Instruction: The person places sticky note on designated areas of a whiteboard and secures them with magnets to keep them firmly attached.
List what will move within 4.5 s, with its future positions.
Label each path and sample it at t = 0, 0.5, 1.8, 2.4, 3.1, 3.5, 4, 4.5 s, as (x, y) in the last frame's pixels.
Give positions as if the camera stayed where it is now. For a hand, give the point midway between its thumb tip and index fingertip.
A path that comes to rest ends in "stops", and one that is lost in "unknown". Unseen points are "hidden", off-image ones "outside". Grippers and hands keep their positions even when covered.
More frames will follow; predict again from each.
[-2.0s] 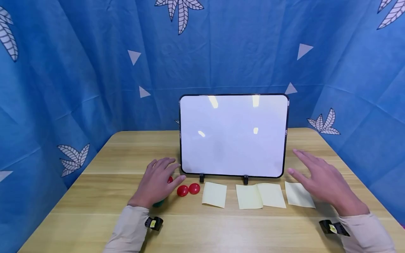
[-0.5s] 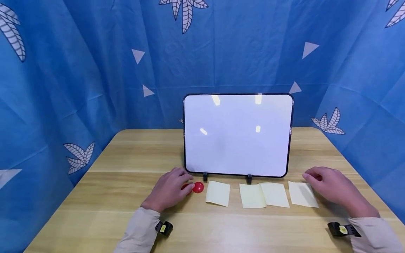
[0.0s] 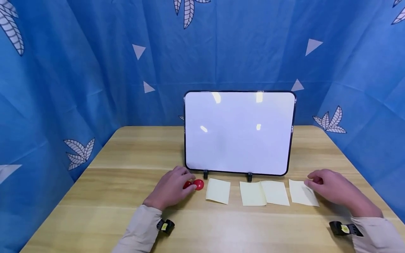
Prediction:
pale yellow sticky note: (303, 193) (303, 193) (304, 190) (300, 185) (299, 179) (299, 176) (293, 177) (291, 173)
round red magnet: (199, 185) (199, 185) (199, 184) (199, 184) (199, 183) (199, 180) (199, 178) (204, 176)
left hand: (193, 184) (194, 186) (196, 187) (196, 187) (196, 185) (197, 182) (198, 181) (201, 176)
right hand: (305, 181) (308, 190) (303, 181) (305, 180) (304, 175) (305, 171) (299, 172) (297, 169)

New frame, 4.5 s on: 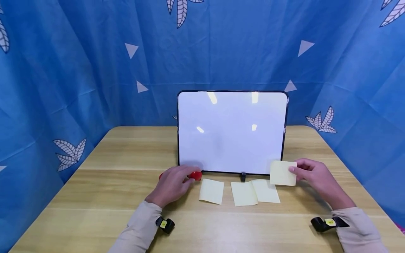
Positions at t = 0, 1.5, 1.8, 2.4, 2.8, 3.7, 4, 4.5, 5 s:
pale yellow sticky note: (283, 173) (276, 154) (274, 149) (272, 141) (272, 137) stops
round red magnet: (197, 176) (197, 175) (198, 174) (199, 173) (198, 170) (212, 163) (219, 156) (227, 148) (236, 142)
left hand: (195, 176) (197, 176) (197, 175) (198, 175) (197, 170) (211, 164) (218, 156) (225, 148) (234, 141)
right hand: (289, 168) (283, 149) (281, 143) (279, 134) (279, 131) (278, 126) (278, 126) (279, 128) (281, 128)

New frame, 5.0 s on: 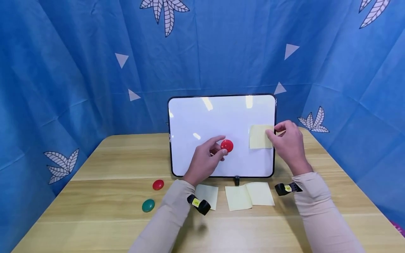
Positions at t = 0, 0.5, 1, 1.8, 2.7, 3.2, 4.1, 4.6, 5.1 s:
round red magnet: (227, 145) (232, 141) (240, 139) (247, 132) (259, 129) (261, 128) stops
left hand: (225, 145) (230, 140) (238, 136) (245, 130) (256, 130) (259, 129) (256, 128) stops

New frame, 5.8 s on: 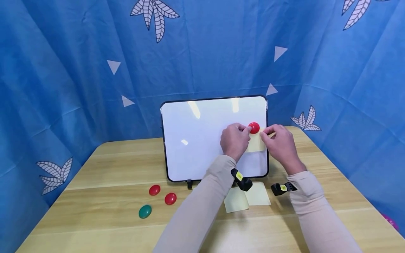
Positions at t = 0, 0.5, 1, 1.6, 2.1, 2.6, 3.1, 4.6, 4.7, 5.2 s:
left hand: (248, 129) (242, 135) (238, 145) (229, 169) (220, 182) (203, 186) (185, 188) (171, 199) stops
right hand: (261, 134) (264, 136) (257, 151) (250, 163) (249, 173) (251, 183) (255, 192) (254, 189) (252, 186) (252, 179)

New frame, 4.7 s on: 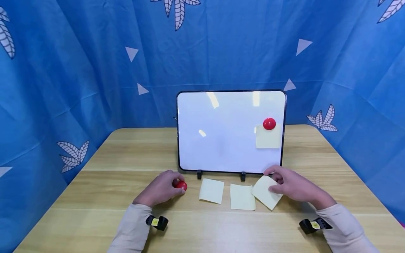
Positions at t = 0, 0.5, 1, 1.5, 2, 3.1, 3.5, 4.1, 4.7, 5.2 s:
pale yellow sticky note: (268, 193) (268, 188) (267, 186) (267, 187) (266, 187) (265, 183) (262, 181) (258, 173) (249, 160) (246, 146)
round red magnet: (182, 186) (181, 186) (181, 188) (182, 187) (183, 186) (184, 183) (185, 181) stops
left hand: (181, 188) (181, 188) (181, 190) (180, 190) (180, 188) (183, 184) stops
right hand: (264, 183) (264, 176) (263, 175) (265, 180) (265, 180) (264, 175) (262, 175) (260, 168) (252, 154) (253, 141)

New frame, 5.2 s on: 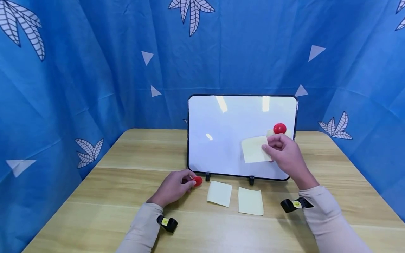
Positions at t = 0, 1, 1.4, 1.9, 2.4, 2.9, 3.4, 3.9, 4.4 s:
pale yellow sticky note: (256, 150) (255, 140) stops
round red magnet: (197, 181) (196, 181) (197, 180) (199, 178) (204, 175) (208, 165) (213, 159) (224, 154) (230, 149)
left hand: (193, 183) (192, 182) (192, 182) (195, 180) (199, 176) (204, 165) (210, 159) (220, 154) (226, 149)
right hand: (263, 144) (262, 136) (261, 137) stops

